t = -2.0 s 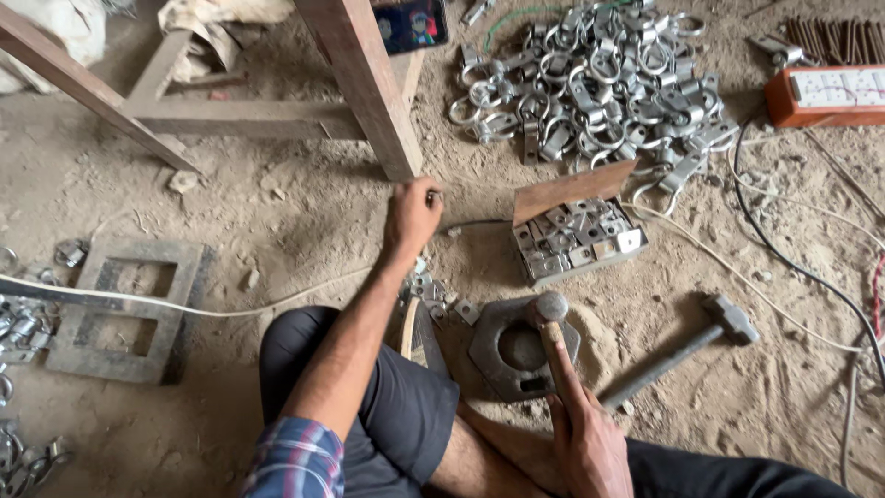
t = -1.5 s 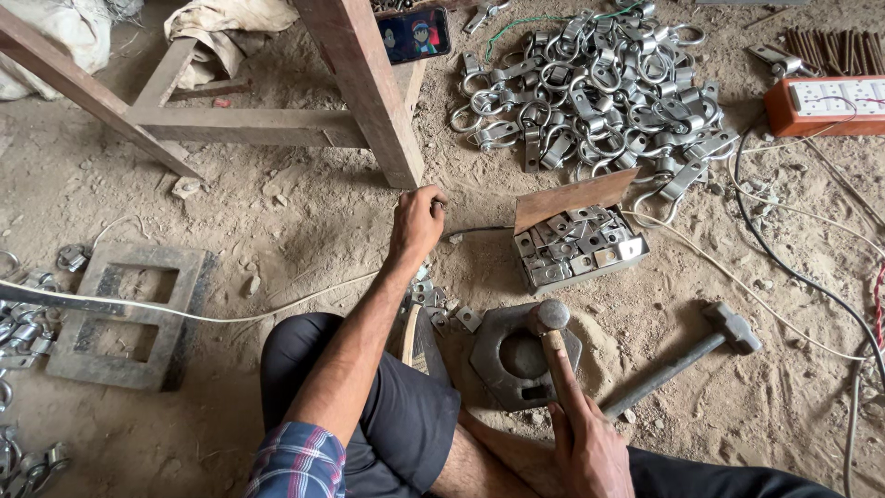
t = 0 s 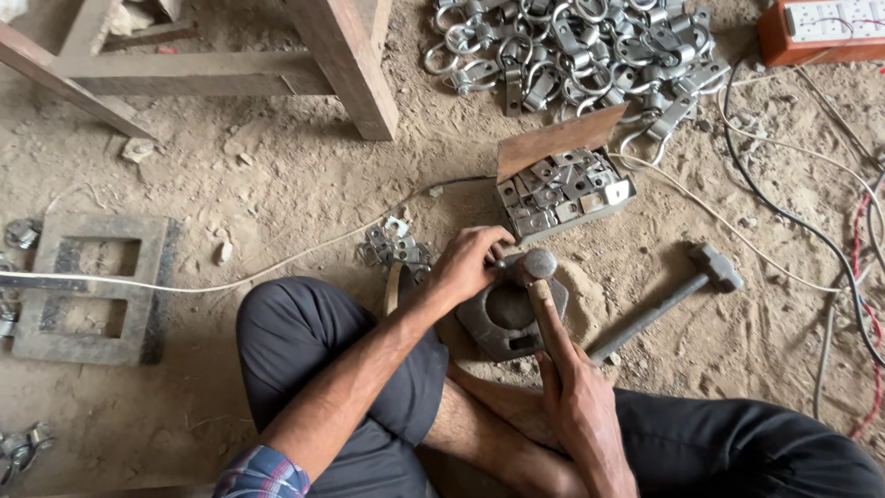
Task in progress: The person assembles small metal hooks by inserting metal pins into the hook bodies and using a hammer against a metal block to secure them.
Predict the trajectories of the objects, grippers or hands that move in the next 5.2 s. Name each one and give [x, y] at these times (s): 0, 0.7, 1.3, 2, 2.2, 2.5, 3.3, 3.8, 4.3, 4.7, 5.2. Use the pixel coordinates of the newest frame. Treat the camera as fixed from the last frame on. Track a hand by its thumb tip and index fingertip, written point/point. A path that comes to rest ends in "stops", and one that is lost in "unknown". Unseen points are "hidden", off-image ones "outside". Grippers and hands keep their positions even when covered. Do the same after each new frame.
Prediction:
wooden-handled hammer: [546, 311] [547, 312] [549, 275] [553, 315] [559, 313] [558, 319] [564, 317] [563, 317] [563, 316] [566, 314] [650, 264]
small round metal piece: [498, 257] [486, 263] [477, 268] [492, 262] [495, 264] [493, 257] [491, 199] [506, 246] [513, 264] [513, 266] [483, 264]
left hand: [503, 268]/[513, 243] [486, 239]/[495, 223] [417, 179]/[423, 155] [507, 263]/[508, 246] [504, 276]/[502, 260] [500, 267]/[499, 252] [480, 204]/[487, 200] [512, 250]/[510, 240] [515, 272]/[525, 252] [511, 262]/[515, 248] [455, 181]/[455, 164]
right hand: [542, 358]/[550, 301] [545, 359]/[553, 298] [538, 330]/[549, 280] [546, 358]/[555, 299] [552, 362]/[566, 304] [552, 369]/[567, 308] [554, 365]/[569, 301] [556, 367]/[568, 308] [558, 367]/[567, 307] [561, 367]/[572, 306] [606, 346]/[656, 307]

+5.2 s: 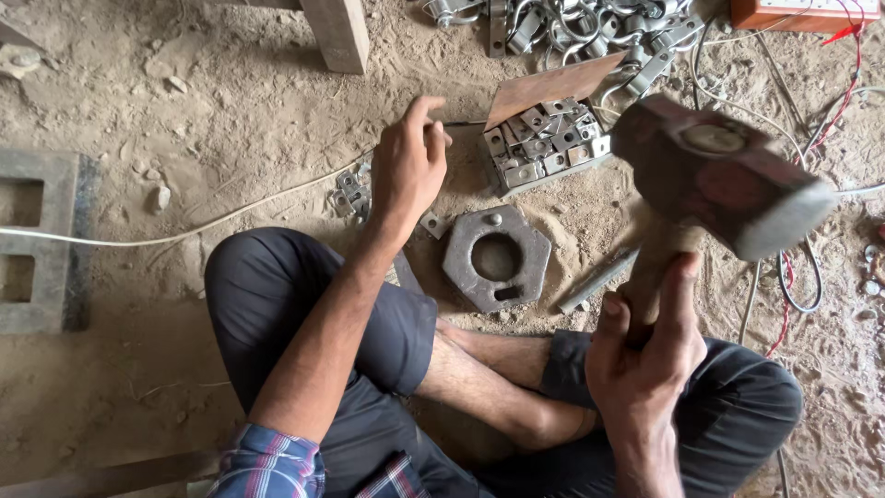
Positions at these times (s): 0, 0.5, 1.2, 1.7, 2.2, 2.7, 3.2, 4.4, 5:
wooden-handled hammer: [680, 221] [539, 260] [537, 269] [541, 270] [546, 268] [574, 237] [508, 262] [537, 273] [537, 274]
small round metal piece: [494, 219] [493, 213] [492, 207] [493, 205] [491, 213] [485, 220] hidden [477, 221] [475, 223]
left hand: [438, 123]/[439, 103] [450, 148]/[452, 146] [481, 218]/[481, 208] [486, 216]/[486, 206] [483, 212]/[484, 206] [431, 162]/[435, 158] [419, 156]/[431, 160] [474, 219]/[468, 212] [473, 224]/[468, 215]
right hand: [621, 304]/[691, 266] [535, 307]/[550, 250] [527, 314]/[544, 257] [530, 317]/[547, 255] [537, 315]/[553, 258] [562, 295]/[583, 240] [511, 304]/[519, 247] [530, 319]/[544, 260] [529, 319]/[545, 259]

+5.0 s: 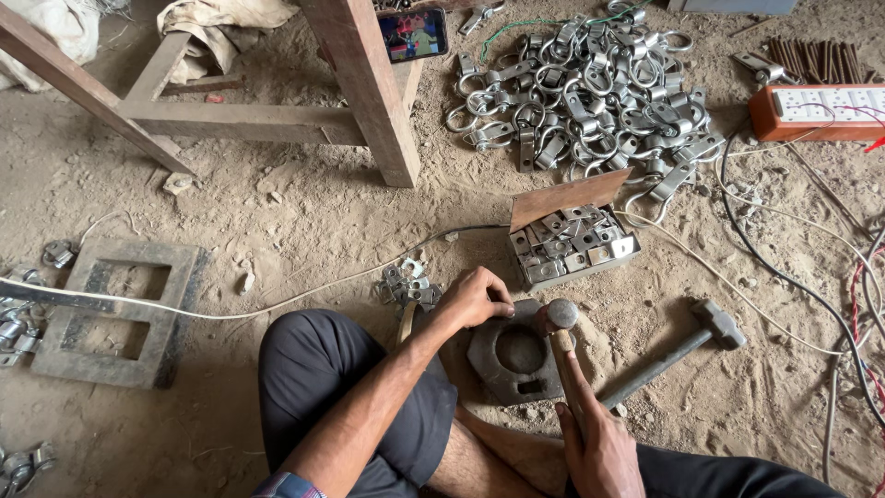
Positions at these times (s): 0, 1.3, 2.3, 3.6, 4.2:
wooden-handled hammer: [567, 361] [575, 361] [551, 331] [564, 306] [582, 355]
left hand: [512, 313]/[508, 305] [516, 319]/[510, 301] [473, 235]/[477, 235] [469, 244]/[479, 238] [509, 276]/[510, 283]
right hand: [560, 406]/[574, 347] [570, 407]/[583, 350] [563, 381]/[553, 329] [560, 364]/[578, 317] [579, 403]/[594, 357]

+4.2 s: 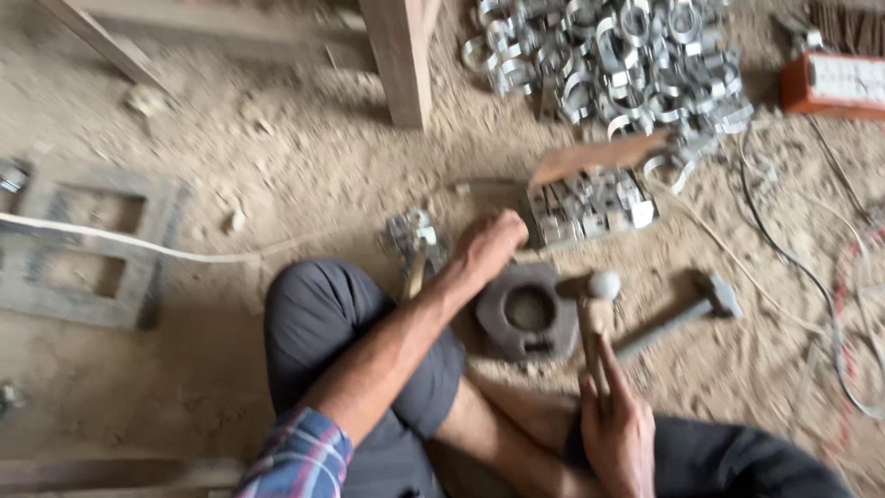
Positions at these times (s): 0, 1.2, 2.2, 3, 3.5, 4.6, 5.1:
wooden-handled hammer: [595, 328] [589, 330] [592, 330] [595, 330] [602, 322] [601, 323] [743, 322]
small round metal piece: hidden hidden [535, 195] [545, 197] [544, 270] [532, 272] [532, 272]
left hand: [519, 239]/[519, 246] [530, 251]/[527, 246] [539, 208]/[531, 180] [544, 205]/[548, 186] [547, 281]/[554, 266] [518, 254]/[524, 243] [477, 176]/[475, 181]
right hand: [586, 375]/[607, 331] [580, 381]/[601, 330] [588, 382]/[608, 326] [589, 384]/[609, 328] [600, 377]/[617, 325] [599, 378]/[617, 325] [662, 379]/[706, 348]

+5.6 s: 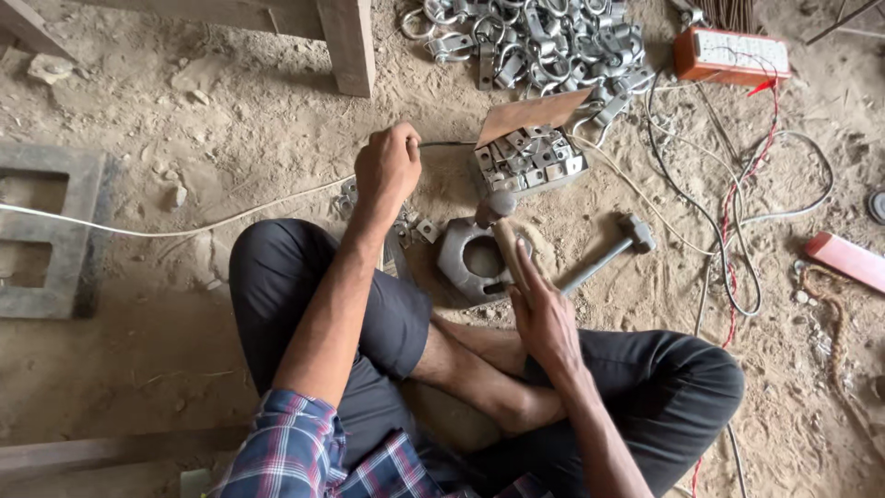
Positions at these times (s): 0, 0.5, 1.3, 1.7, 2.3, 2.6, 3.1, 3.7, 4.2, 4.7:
wooden-handled hammer: [509, 243] [510, 240] [532, 250] [533, 256] [520, 258] [520, 261] [521, 259] [521, 258] [526, 256] [534, 244]
small round metal piece: [478, 223] [478, 223] [470, 213] [466, 209] [486, 162] [475, 165] [462, 163] [469, 163] [473, 192] [479, 213]
left hand: [415, 138]/[415, 142] [418, 134]/[417, 135] [443, 186]/[453, 189] [460, 218]/[471, 207] [496, 165]/[488, 163] [484, 173]/[480, 168] [464, 162]/[462, 155] [471, 173]/[465, 167] [478, 201]/[478, 192] [473, 221]/[485, 207]
right hand: [511, 288]/[524, 240] [516, 286]/[518, 243] [534, 297]/[543, 248] [535, 307]/[542, 252] [521, 308]/[531, 257] [521, 310]/[532, 259] [522, 310]/[533, 257] [521, 308]/[531, 257] [527, 304]/[536, 248] [537, 292]/[545, 243]

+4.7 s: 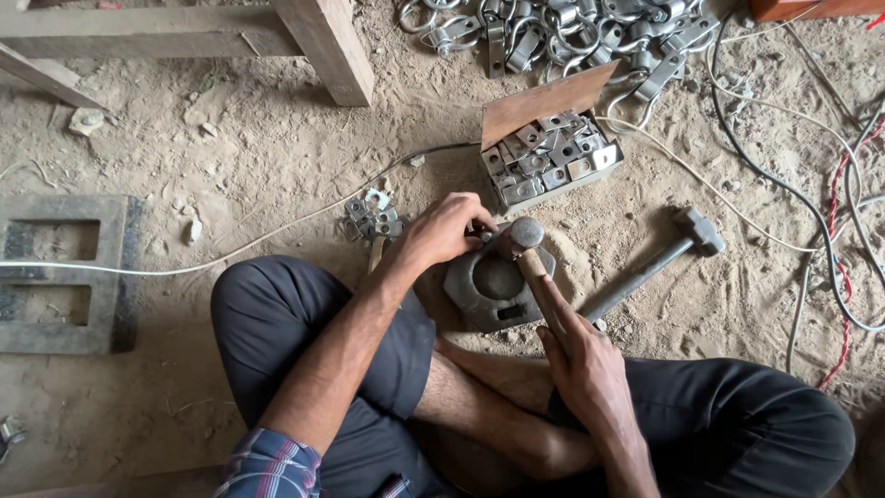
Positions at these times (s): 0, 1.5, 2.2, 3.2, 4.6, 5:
wooden-handled hammer: [536, 275] [516, 257] [535, 270] [540, 275] stops
left hand: [480, 244]/[491, 229] [467, 235]/[483, 222] [366, 117]/[335, 85] [386, 210]/[381, 213] [472, 238]/[478, 222] [469, 233]/[470, 222]
right hand: [541, 332]/[549, 275] [517, 311]/[529, 263] [534, 329]/[543, 275] [540, 335]/[551, 278] [539, 330]/[549, 272] [542, 336]/[555, 279]

